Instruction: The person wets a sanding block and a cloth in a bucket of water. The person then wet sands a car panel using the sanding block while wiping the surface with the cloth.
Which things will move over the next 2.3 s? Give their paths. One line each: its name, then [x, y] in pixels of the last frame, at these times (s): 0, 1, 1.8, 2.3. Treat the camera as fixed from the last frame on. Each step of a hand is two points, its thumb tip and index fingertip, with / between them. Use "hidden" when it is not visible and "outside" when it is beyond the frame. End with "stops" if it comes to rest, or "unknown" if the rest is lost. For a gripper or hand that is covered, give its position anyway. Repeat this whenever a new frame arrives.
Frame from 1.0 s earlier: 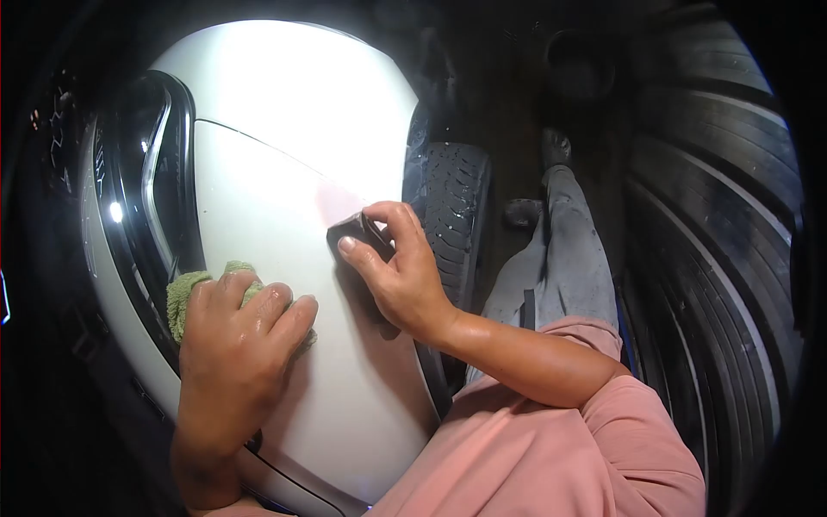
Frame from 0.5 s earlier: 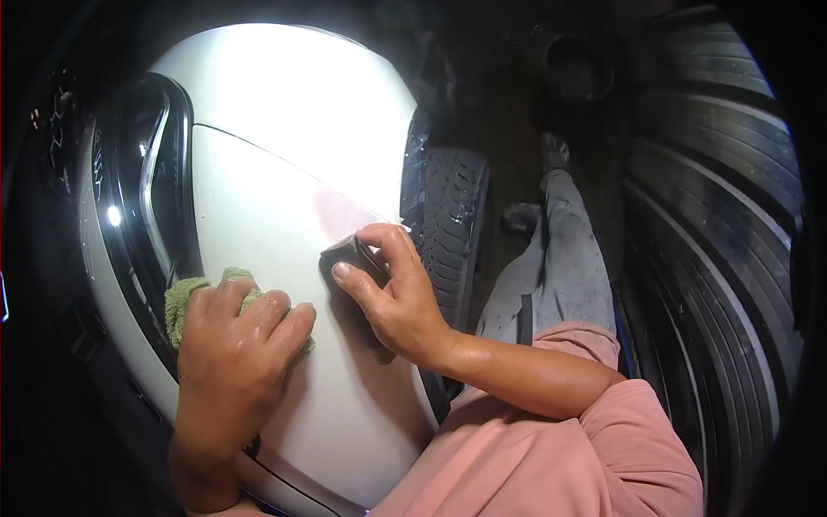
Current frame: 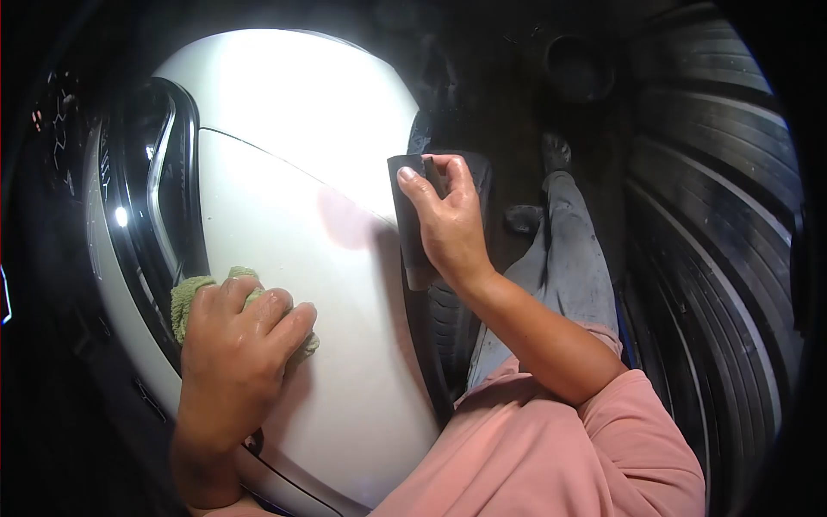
black sanding block: [415, 217] [336, 219] hidden hidden
green cloth: [216, 300] [210, 295] [448, 215] hidden
left hand: [294, 344]/[301, 315] [289, 344]/[300, 310] [439, 183]/[448, 138] unknown
right hand: [405, 171]/[415, 173] [321, 196]/[345, 181] unknown

